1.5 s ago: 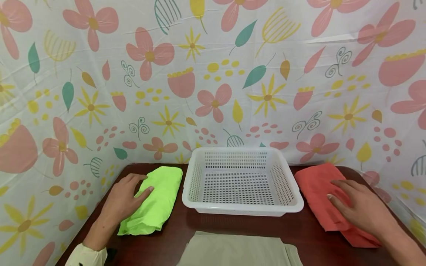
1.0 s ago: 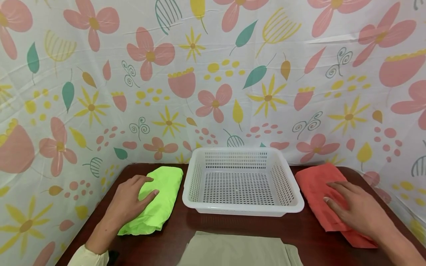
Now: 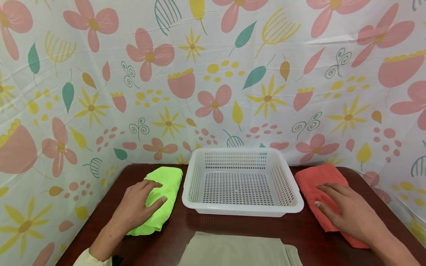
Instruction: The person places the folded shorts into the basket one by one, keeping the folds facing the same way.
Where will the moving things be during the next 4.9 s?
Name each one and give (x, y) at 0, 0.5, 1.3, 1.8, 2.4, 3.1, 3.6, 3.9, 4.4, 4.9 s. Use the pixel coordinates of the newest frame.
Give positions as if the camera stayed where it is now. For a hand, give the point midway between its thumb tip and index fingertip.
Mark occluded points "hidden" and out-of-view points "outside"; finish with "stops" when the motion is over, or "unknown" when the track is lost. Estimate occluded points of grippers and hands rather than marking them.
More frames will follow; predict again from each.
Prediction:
left hand: (171, 193) (176, 197) (181, 203) (186, 206) (190, 212) (196, 219) (200, 224) (203, 227) (206, 232) (207, 237)
right hand: (323, 197) (321, 201) (314, 207) (311, 210) (307, 214) (301, 217) (298, 223) (296, 226) (293, 231) (291, 236)

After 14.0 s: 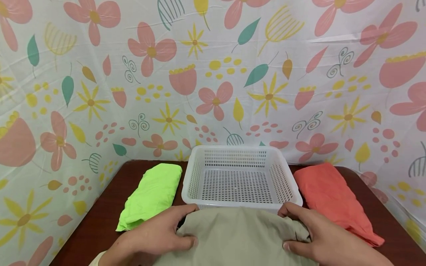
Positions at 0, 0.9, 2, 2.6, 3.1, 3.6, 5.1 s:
folded khaki shorts: (240, 240) (239, 224) (240, 190) (240, 178) (239, 172) (240, 172) (239, 179)
left hand: (210, 228) (209, 208) (211, 178) (211, 168) (212, 161) (214, 163) (216, 170)
right hand: (288, 234) (287, 209) (287, 179) (286, 168) (284, 162) (281, 162) (276, 167)

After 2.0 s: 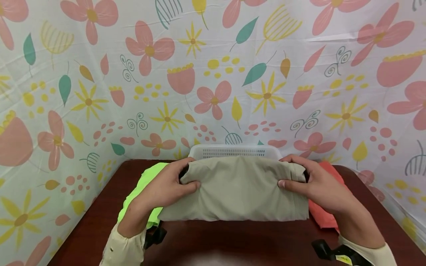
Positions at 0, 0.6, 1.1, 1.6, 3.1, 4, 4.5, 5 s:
folded khaki shorts: (238, 188) (238, 177) (238, 170) (238, 171) (238, 178) (239, 180) (239, 183) (238, 184)
left hand: (209, 177) (209, 167) (210, 160) (212, 162) (214, 169) (216, 173) (218, 176) (218, 178)
right hand: (285, 178) (284, 166) (282, 161) (278, 161) (274, 166) (273, 170) (270, 171) (269, 174)

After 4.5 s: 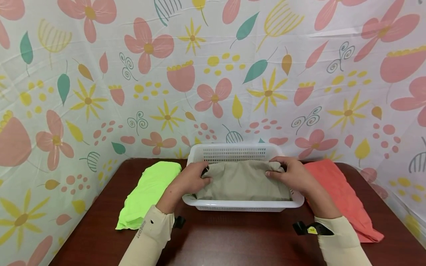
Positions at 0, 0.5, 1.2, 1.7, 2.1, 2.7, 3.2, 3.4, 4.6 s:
right hand: (271, 170) (271, 173) (269, 175) (270, 177) (269, 179) (270, 180) (270, 178) stops

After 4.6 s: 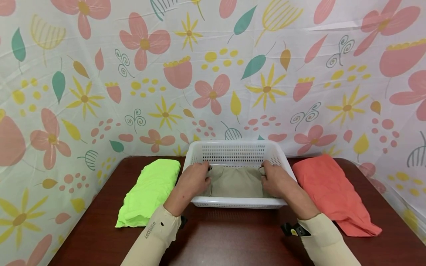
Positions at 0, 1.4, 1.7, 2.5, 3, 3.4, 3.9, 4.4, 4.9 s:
left hand: (215, 174) (216, 175) (216, 176) (218, 179) (215, 182) (212, 188) (207, 196) (205, 202) (202, 199)
right hand: (269, 172) (270, 171) (271, 172) (274, 172) (275, 171) (276, 171) (280, 169) (289, 167) (302, 170)

